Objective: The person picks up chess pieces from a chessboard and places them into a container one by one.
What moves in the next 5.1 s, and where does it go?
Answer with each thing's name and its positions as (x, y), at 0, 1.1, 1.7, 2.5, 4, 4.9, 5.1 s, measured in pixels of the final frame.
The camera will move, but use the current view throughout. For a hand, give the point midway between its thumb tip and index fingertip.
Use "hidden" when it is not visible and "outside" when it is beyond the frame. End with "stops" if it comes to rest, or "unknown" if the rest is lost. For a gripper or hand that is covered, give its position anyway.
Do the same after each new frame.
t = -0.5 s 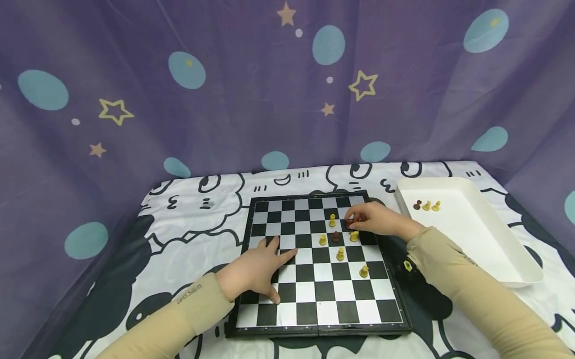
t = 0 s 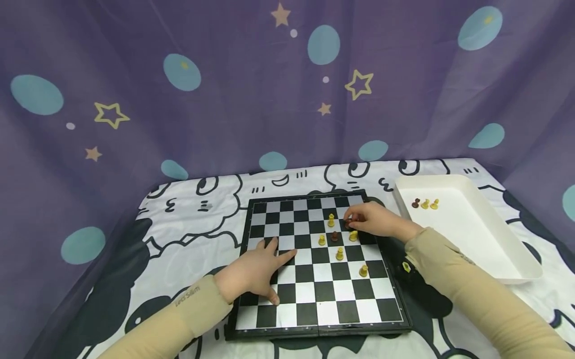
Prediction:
dark brown chess piece: (349, 221) (349, 220) (367, 213) (424, 188) (445, 204) stops
right hand: (341, 224) (342, 218) (360, 211) (417, 186) (440, 201) stops

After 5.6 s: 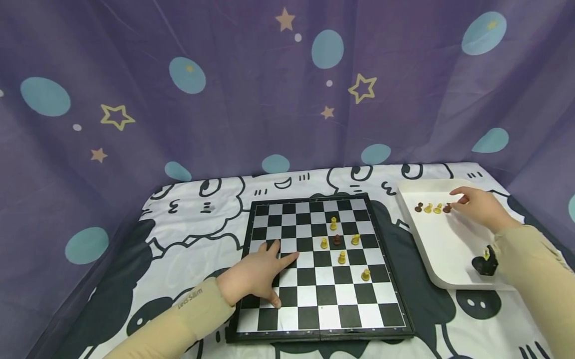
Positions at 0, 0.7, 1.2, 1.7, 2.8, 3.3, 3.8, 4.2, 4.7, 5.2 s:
right hand: (444, 200) (434, 195) (420, 196) (401, 199) (357, 219) (348, 232) (346, 238) (345, 239) (345, 236) (348, 233)

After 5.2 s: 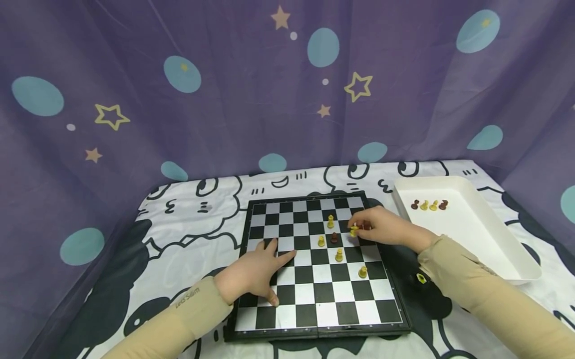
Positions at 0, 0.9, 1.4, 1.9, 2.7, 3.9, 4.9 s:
yellow chess piece: (354, 230) (374, 216) (394, 204) (415, 196) (452, 191) (456, 202) (452, 206)
right hand: (345, 231) (366, 217) (387, 205) (409, 195) (444, 190) (453, 201) (449, 207)

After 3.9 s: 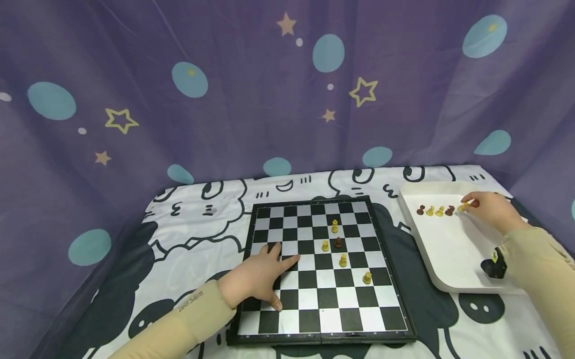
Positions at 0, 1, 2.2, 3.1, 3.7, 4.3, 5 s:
right hand: (459, 206) (455, 212) (454, 210) (440, 197) (418, 203) (384, 228) (362, 257)

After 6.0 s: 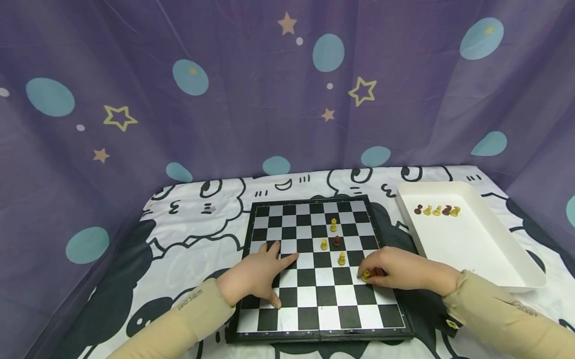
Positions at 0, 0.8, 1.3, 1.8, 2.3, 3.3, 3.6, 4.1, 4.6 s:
yellow chess pawn: (365, 275) (365, 275) (365, 275) (364, 257) (369, 241) (399, 202) (413, 196) (429, 199) (424, 210)
right hand: (356, 281) (357, 280) (356, 279) (358, 258) (362, 242) (391, 204) (405, 196) (420, 198) (416, 210)

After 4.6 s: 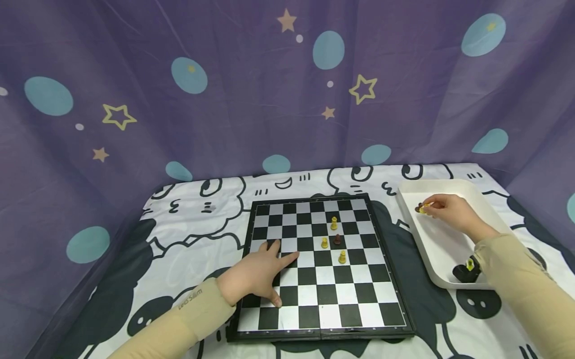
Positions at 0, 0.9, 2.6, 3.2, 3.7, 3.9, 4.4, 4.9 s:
right hand: (416, 208) (412, 214) (415, 199) (388, 207) (366, 213) (357, 213) (337, 216) (329, 219)

